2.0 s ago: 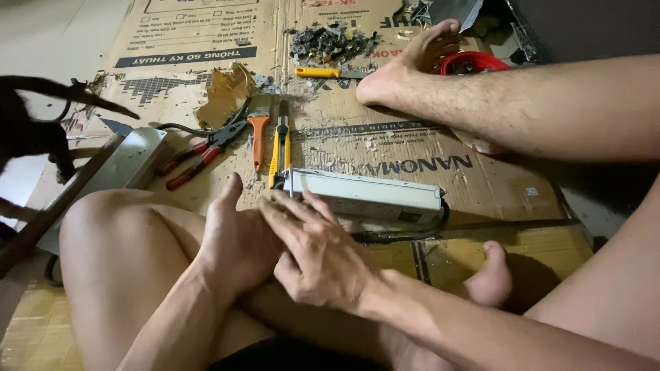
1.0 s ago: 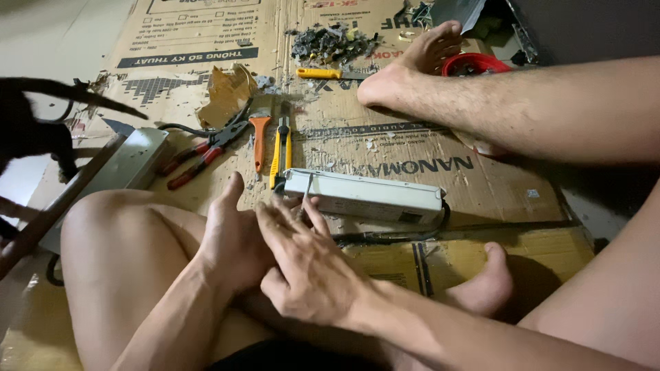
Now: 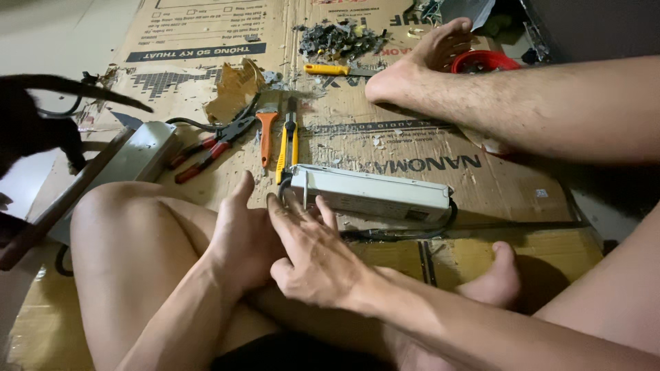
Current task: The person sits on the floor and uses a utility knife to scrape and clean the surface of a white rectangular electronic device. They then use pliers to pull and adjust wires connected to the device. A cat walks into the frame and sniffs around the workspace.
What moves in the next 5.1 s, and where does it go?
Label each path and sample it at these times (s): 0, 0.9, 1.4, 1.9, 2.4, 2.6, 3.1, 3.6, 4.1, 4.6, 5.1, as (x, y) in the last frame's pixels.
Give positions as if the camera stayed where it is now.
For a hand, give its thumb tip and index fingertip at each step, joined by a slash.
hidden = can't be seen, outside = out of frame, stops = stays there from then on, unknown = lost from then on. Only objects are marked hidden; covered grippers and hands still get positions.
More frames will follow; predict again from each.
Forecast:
screwdriver with amber handle: (305, 204) (299, 201) (299, 199) (299, 196) (298, 193) (298, 192) (297, 190) (294, 189) (302, 236) (301, 229) (299, 219)
left hand: (250, 170)/(322, 205) (243, 167)/(319, 193) (257, 165)/(319, 183) (250, 165)/(317, 196) (262, 169)/(329, 204) (259, 168)/(320, 200) (248, 168)/(313, 201) (255, 164)/(317, 195) (283, 166)/(336, 203) (309, 208)/(321, 211) (305, 194)/(318, 211)
right hand: (277, 270)/(269, 192) (281, 271)/(257, 198) (277, 266)/(261, 186) (274, 255)/(256, 191) (280, 253)/(260, 189) (278, 262)/(258, 189) (284, 250)/(259, 186) (284, 248)/(266, 198) (319, 196)/(300, 205) (352, 138)/(345, 143) (332, 185)/(345, 177)

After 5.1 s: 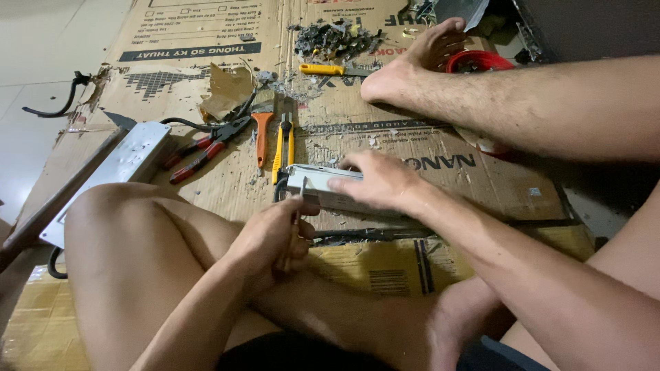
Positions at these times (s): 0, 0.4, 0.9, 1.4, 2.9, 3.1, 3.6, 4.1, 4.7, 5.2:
screwdriver with amber handle: (297, 218) (305, 228) (306, 193) (310, 183) (320, 181) (315, 185) (329, 186) stops
left hand: (304, 193)/(316, 210) (285, 188)/(323, 216) (296, 200)/(304, 195) (293, 195)/(301, 193) (316, 199)/(307, 210) (312, 191)/(317, 210) (312, 206)/(305, 217) (318, 200)/(303, 212) (313, 189)/(313, 213) (329, 193)/(331, 215)

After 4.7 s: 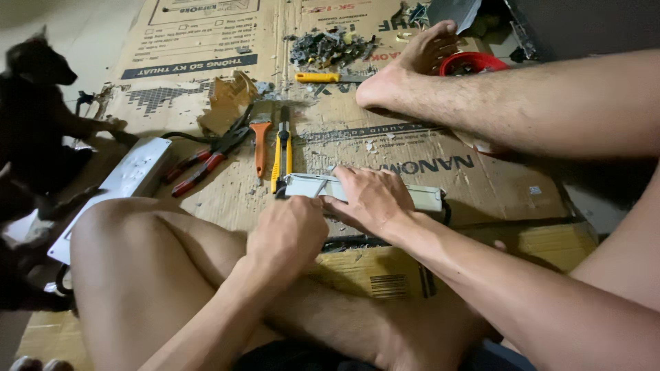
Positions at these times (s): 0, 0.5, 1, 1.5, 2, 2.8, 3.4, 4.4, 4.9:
screwdriver with amber handle: (318, 193) (321, 194) (331, 193) (326, 190) (326, 191) (336, 191) stops
left hand: (310, 198)/(311, 221) (326, 201)/(329, 222) (316, 213)/(315, 230) (323, 199)/(323, 224) (322, 206)/(318, 228) (329, 201)/(337, 225) (332, 196)/(341, 226) (337, 205)/(330, 226) (339, 199)/(328, 223)
right hand: (327, 201)/(338, 184) (332, 199)/(342, 181) (331, 197)/(343, 181) (335, 197)/(342, 182) (339, 195)/(344, 183) (337, 200)/(344, 183) (335, 190)/(347, 185) (359, 204)/(364, 188) (357, 204)/(360, 186)

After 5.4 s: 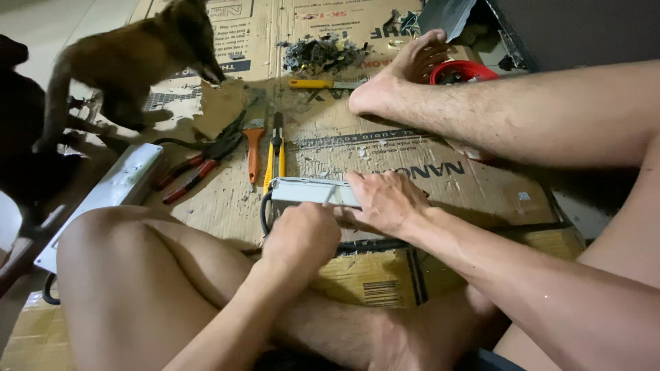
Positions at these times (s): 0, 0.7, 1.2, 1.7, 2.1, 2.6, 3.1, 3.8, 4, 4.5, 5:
screwdriver with amber handle: (327, 201) (327, 196) (329, 196) (335, 194) (337, 194) (340, 196) (336, 199) (322, 193) stops
left hand: (327, 226)/(320, 234) (326, 208)/(311, 229) (326, 199)/(330, 225) (331, 195)/(340, 222) (339, 204)/(331, 228) (335, 201)/(336, 235) (335, 207)/(322, 226) (311, 223)/(304, 213) (317, 218)/(315, 220) stops
right hand: (343, 207)/(350, 194) (344, 202)/(353, 194) (351, 206)/(354, 193) (354, 190)/(357, 191) (357, 186)/(360, 191) (357, 187)/(358, 192) (369, 201)/(358, 186) (342, 206)/(352, 191) (341, 203)/(356, 195) (337, 215)/(360, 197) (338, 212)/(358, 197)

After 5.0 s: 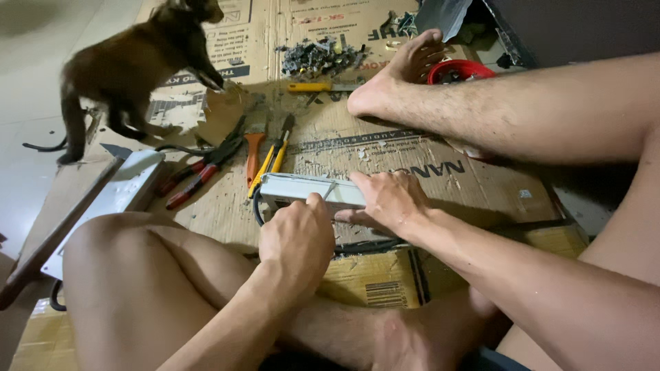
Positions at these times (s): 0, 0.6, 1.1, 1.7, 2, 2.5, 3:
screwdriver with amber handle: (325, 196) (329, 195) (327, 201) (316, 206) (310, 216) (318, 205) (326, 192)
left hand: (316, 218)/(312, 220) (338, 204)/(338, 224) (330, 214)/(320, 227) (317, 214)/(307, 222) (301, 227)/(300, 230) (306, 216)/(304, 230) (319, 202)/(326, 222)
right hand: (337, 212)/(357, 197) (356, 187)/(356, 187) (343, 215)/(357, 191) (345, 214)/(361, 194) (345, 212)/(354, 190) (344, 206)/(356, 187) (348, 203)/(354, 184)

